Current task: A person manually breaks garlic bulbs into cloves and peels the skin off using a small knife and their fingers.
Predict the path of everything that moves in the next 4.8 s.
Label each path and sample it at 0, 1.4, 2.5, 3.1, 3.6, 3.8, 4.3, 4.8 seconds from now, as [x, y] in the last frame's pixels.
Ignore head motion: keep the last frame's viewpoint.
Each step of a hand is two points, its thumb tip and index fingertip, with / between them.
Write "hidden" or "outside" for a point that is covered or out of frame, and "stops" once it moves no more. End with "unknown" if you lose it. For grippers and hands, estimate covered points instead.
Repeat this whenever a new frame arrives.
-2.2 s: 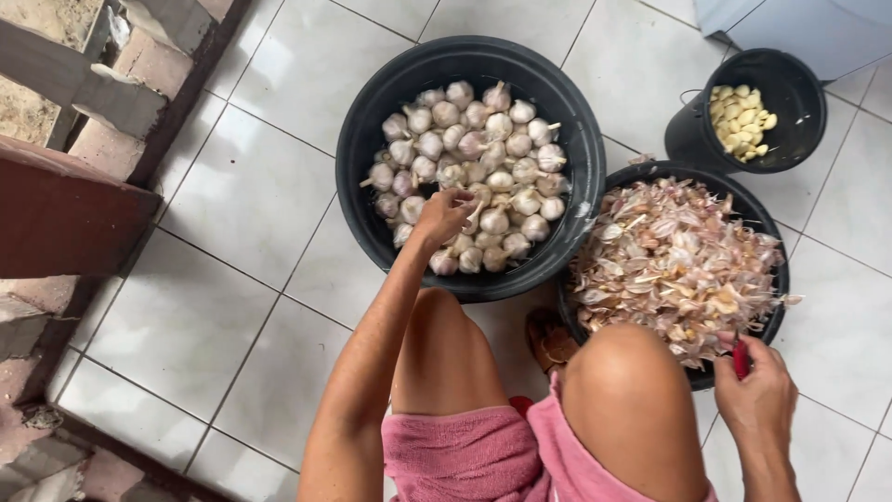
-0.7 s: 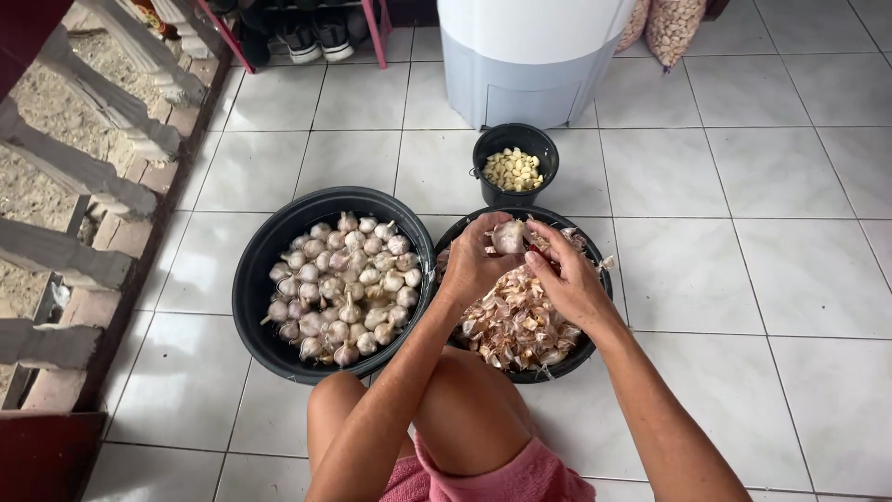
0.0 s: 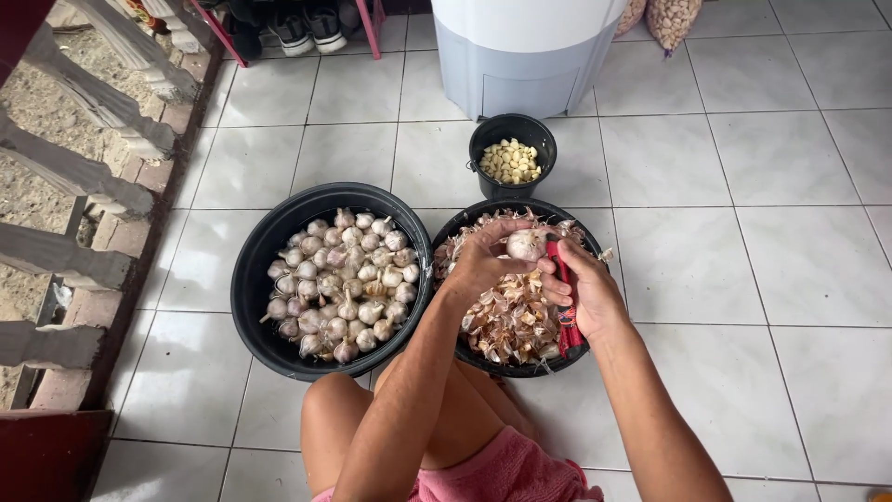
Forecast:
small red knife: [564, 290] [585, 270] [591, 263] [573, 263] [581, 260] [572, 271] [576, 257] [582, 284]
garlic bulb: [525, 245] [536, 239] [530, 236] [533, 259] [546, 267] [540, 254] [536, 247] [533, 242]
left hand: [539, 271]/[530, 225] [543, 254]/[535, 216] [550, 253]/[536, 219] [534, 278]/[543, 246] [543, 285]/[556, 245] [541, 268]/[545, 237] [543, 262]/[536, 234] [532, 247]/[535, 226]
right hand: [563, 241]/[546, 235] [569, 242]/[576, 252] [574, 233]/[574, 232] [545, 273]/[552, 271] [563, 265]/[563, 270] [553, 281]/[555, 279] [548, 250]/[552, 250] [572, 252]/[574, 255]

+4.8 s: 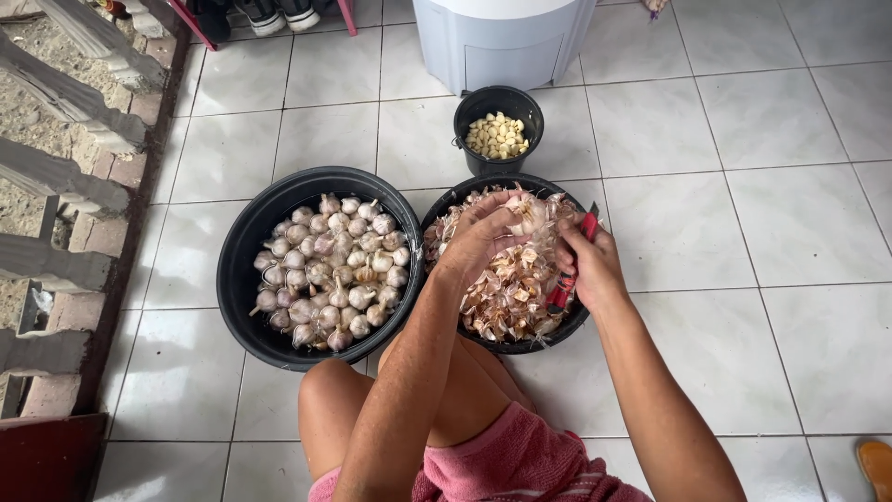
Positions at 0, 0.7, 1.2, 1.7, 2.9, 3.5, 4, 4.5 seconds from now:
small red knife: [577, 254] [572, 232] [586, 268] [572, 267] [552, 236] [553, 242] [577, 283] [577, 278]
garlic bulb: [521, 213] [537, 223] [536, 225] [541, 240] [516, 233] [519, 235] hidden hidden
left hand: [521, 219]/[522, 194] [530, 238]/[537, 208] [526, 237]/[530, 208] [547, 259]/[555, 233] [540, 232]/[539, 217] [540, 238]/[542, 222] [540, 239]/[543, 223] [540, 220]/[540, 213]
right hand: [565, 220]/[567, 222] [550, 230]/[544, 240] [554, 227]/[554, 235] [547, 243]/[554, 245] [548, 244]/[543, 216] [550, 248]/[547, 220] [554, 230]/[548, 218] [571, 223]/[557, 212]

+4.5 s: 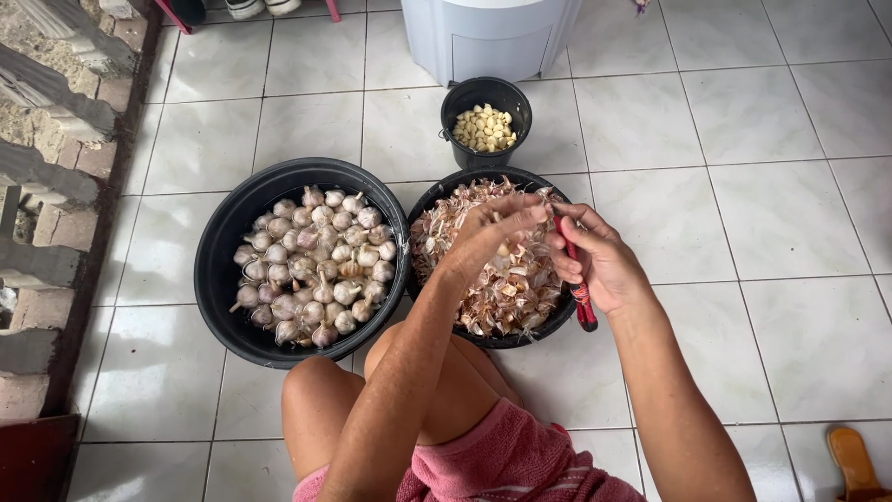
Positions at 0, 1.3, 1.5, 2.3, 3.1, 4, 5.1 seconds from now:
small red knife: [574, 272] [560, 274] [575, 268] [578, 270] [571, 193] [580, 235] [556, 259]
garlic bulb: hidden [496, 234] [501, 239] hidden hidden [529, 222] [519, 216]
garlic clove: [541, 209] [522, 206] [531, 210] [538, 220] [524, 154] hidden hidden
left hand: [538, 214]/[537, 206] [516, 208]/[518, 199] [522, 212]/[525, 207] [536, 226]/[533, 221] [526, 229]/[510, 212] [544, 249]/[550, 186] [548, 225]/[543, 213]
right hand: [568, 217]/[555, 205] [555, 222]/[538, 208] [570, 217]/[558, 201] [557, 223]/[547, 213] [537, 149]/[548, 151] [544, 202]/[552, 208] [556, 201]/[548, 212]

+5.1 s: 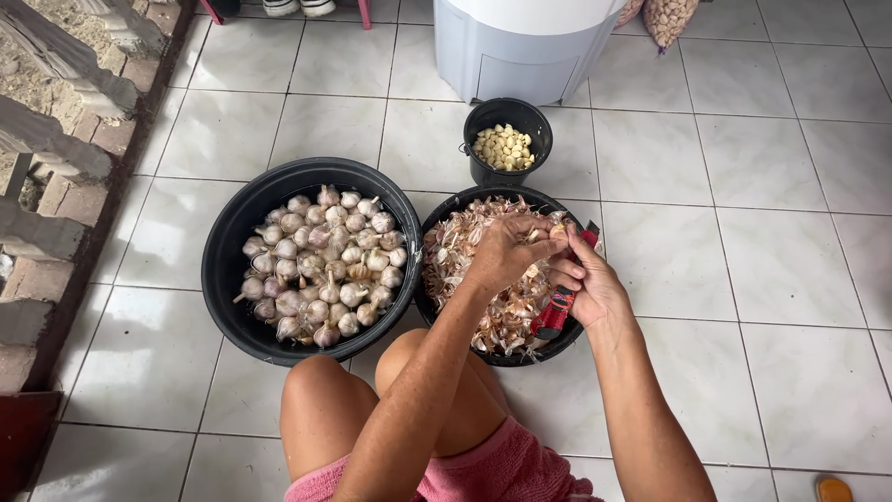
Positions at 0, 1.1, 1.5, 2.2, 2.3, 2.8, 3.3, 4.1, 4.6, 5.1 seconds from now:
small red knife: [569, 282] [569, 244] [594, 289] [588, 300] [585, 304] [574, 291] [576, 289] [593, 283] stops
garlic bulb: [537, 236] [530, 239] [527, 241] [515, 246] [515, 244] [518, 250] [522, 245] [528, 235] [523, 234] [503, 249]
garlic clove: [559, 230] [553, 229] [558, 238] [536, 220] [536, 216] [541, 221] [543, 218] [556, 232] [553, 227] [520, 200]
left hand: [565, 247]/[561, 235] [552, 244]/[554, 229] [554, 246]/[560, 231] [533, 222]/[531, 211] [534, 222]/[528, 210] [538, 227]/[535, 214] [548, 231]/[542, 216] [558, 248]/[544, 202] [566, 240]/[557, 213] [519, 205]/[518, 189]
right hand: [574, 225]/[565, 235] [565, 246]/[563, 223] [583, 240]/[570, 228] [562, 245]/[562, 223] [560, 245]/[563, 234] [564, 240]/[558, 223] [574, 235]/[559, 221] [585, 233]/[574, 223] [576, 225]/[567, 216] [592, 219]/[591, 206]

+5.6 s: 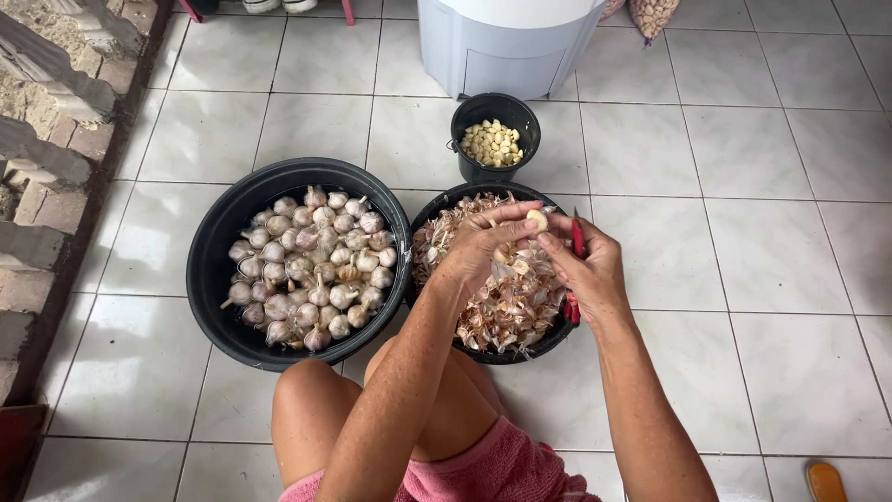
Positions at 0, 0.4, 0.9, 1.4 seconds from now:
small red knife: [576, 265] [585, 248] [597, 262] [597, 266]
garlic bulb: [507, 248] [518, 232] [518, 232] [523, 237]
garlic clove: [537, 220] [551, 228] [548, 233] [542, 240]
left hand: [536, 222]/[535, 203] [551, 246]/[549, 215] [553, 249]/[545, 217] [553, 253]/[544, 235]
right hand: [544, 236]/[549, 223] [552, 242]/[558, 243] [557, 236]/[568, 227] [559, 236]/[565, 232]

